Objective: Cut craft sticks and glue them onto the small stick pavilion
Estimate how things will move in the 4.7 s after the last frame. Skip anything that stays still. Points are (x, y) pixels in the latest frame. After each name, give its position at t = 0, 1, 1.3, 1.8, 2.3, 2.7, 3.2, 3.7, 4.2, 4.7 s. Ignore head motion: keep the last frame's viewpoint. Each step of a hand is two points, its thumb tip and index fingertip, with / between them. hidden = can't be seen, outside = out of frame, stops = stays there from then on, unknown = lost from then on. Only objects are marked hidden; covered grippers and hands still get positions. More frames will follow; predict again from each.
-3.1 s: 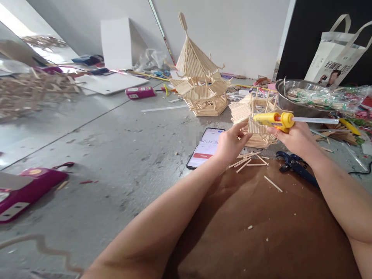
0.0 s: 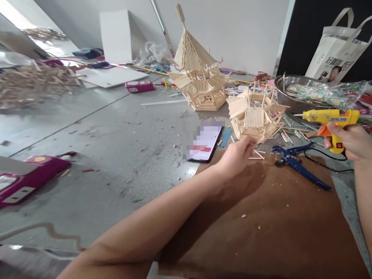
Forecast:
yellow hot glue gun: (332, 121) (326, 123) (326, 123) (324, 124) (322, 125) (321, 125) (322, 125) (318, 127) (318, 127) (321, 125)
thin wooden craft stick: (255, 143) (240, 126) (241, 124) (241, 123) (240, 124) (242, 125) (241, 122) (241, 122) (240, 123) (266, 171)
left hand: (253, 146)/(256, 146) (244, 127)/(242, 130) (244, 127)/(242, 130) (244, 127)/(242, 129) (244, 127)/(244, 130) (245, 128)/(246, 131) (242, 129)/(243, 134) (244, 129)/(244, 133) (241, 131)/(239, 133) (259, 172)/(256, 175)
right hand: (328, 124)/(324, 130) (321, 127)/(318, 133) (319, 128)/(317, 134) (318, 129)/(316, 135) (317, 130)/(314, 135) (315, 131)/(313, 134) (316, 130)/(314, 135) (312, 132)/(310, 136) (312, 132)/(310, 135) (315, 130)/(313, 134)

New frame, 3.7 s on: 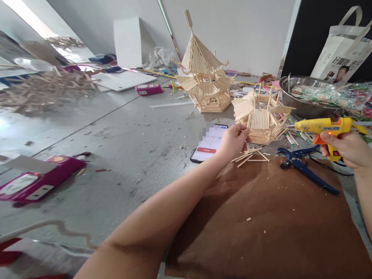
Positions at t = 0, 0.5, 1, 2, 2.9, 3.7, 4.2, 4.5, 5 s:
yellow hot glue gun: (326, 129) (326, 129) (329, 127) (327, 128) (326, 128) (324, 125) (278, 109) (275, 108) (274, 108)
thin wooden craft stick: (246, 124) (245, 125) (272, 174) (269, 175) stops
left hand: (249, 131)/(249, 135) (246, 133)/(244, 135) (264, 175)/(261, 177) (247, 125)/(249, 132) stops
right hand: (319, 134)/(317, 138) (319, 134)/(317, 137) (322, 133)/(320, 136) (321, 133)/(320, 136) (319, 134)/(318, 137) (315, 130)/(313, 132) (270, 121)/(274, 117) (267, 122)/(273, 117) (266, 121)/(272, 117)

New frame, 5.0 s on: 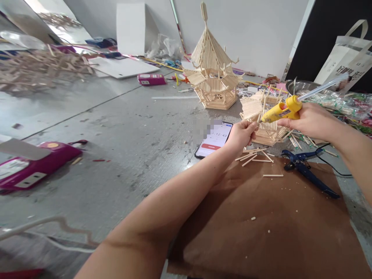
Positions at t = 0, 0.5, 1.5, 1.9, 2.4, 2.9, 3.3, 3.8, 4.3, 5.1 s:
yellow hot glue gun: (284, 110) (284, 110) (287, 106) (298, 109) (311, 117) (317, 120) (300, 98) (291, 96) (290, 97) (319, 101)
left hand: (257, 123)/(256, 131) (256, 123)/(256, 131) (257, 123)/(257, 130) (258, 123)/(258, 131) (259, 127)/(255, 131) (256, 130)/(256, 129) (254, 130)/(247, 116) (257, 129)/(252, 117) (258, 129)/(253, 117) (256, 131)/(250, 115)
right hand: (276, 122)/(281, 119) (276, 122)/(282, 119) (278, 118)/(287, 117) (287, 119)/(294, 121) (302, 126)/(307, 133) (307, 125)/(307, 132) (295, 103)/(288, 103) (287, 99)/(279, 101) (286, 100)/(278, 101) (317, 106)/(308, 104)

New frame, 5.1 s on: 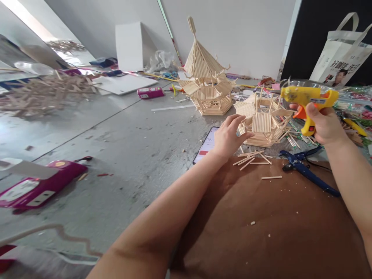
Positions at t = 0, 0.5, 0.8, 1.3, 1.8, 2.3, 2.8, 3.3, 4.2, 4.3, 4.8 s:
yellow hot glue gun: (310, 99) hidden (319, 109) (282, 100) (282, 100) (314, 101) hidden (356, 146) (345, 146) (344, 146) (345, 141)
thin wooden craft stick: (271, 177) (271, 177) (271, 177) (271, 177) (271, 177) (271, 177) (273, 177) (275, 169) (259, 140) (255, 135) (245, 127)
left hand: (251, 134)/(244, 119) (254, 138)/(249, 127) (254, 134)/(250, 124) (253, 132)/(252, 123) (253, 132)/(251, 123) (255, 141)/(251, 138) (271, 181)/(270, 176) (267, 170)/(266, 173) (259, 149)/(259, 149) (255, 143)/(255, 141) (248, 134)/(246, 138)
right hand: (308, 105)/(299, 103) (340, 125)/(330, 127) (309, 112)/(300, 111) (282, 102)/(273, 103) (280, 101)/(272, 103) (309, 105)/(297, 105) (338, 139)/(331, 139) (336, 141)/(337, 143) unknown

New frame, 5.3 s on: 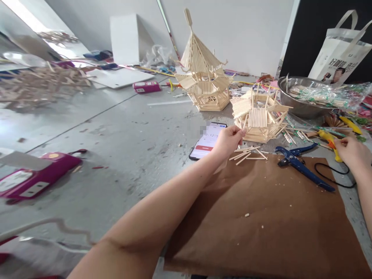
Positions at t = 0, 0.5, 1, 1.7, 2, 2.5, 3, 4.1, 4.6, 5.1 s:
blue cutting pliers: (298, 164) (298, 164) (298, 164) (298, 164) (298, 164) (297, 161) (311, 142) (295, 153) (286, 162) (286, 163)
thin wooden craft stick: (244, 125) (245, 126) (247, 126) (269, 146) (279, 168) (269, 161) (263, 148) (267, 152) (271, 158) (270, 159)
left hand: (246, 130)/(241, 139) (250, 129)/(244, 138) (251, 128)/(244, 138) (266, 153)/(261, 164) (276, 174)/(272, 180) (271, 161)/(266, 172) (266, 152)/(264, 160) (269, 154)/(267, 163) (271, 160)/(276, 165) (272, 162)/(277, 168)
right hand: (334, 140)/(339, 144) (332, 141)/(336, 142) (331, 140)/(334, 141) (302, 149)/(301, 146) (285, 164)/(284, 164) (298, 169)/(305, 165) (308, 155)/(312, 153) (296, 165)/(292, 149) (288, 172)/(284, 155) (288, 173)/(284, 157)

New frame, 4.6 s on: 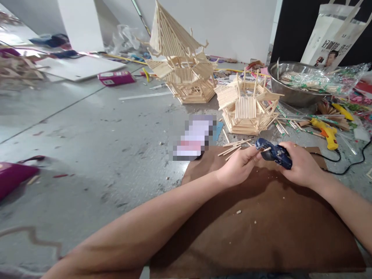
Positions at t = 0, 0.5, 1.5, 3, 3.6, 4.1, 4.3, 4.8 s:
left hand: (261, 154)/(268, 158) (263, 157)/(268, 161) (259, 153)/(261, 157) (268, 155)/(257, 161) (269, 156)/(258, 166) (269, 154)/(268, 156) (268, 152)/(267, 160) (268, 157)/(259, 164)

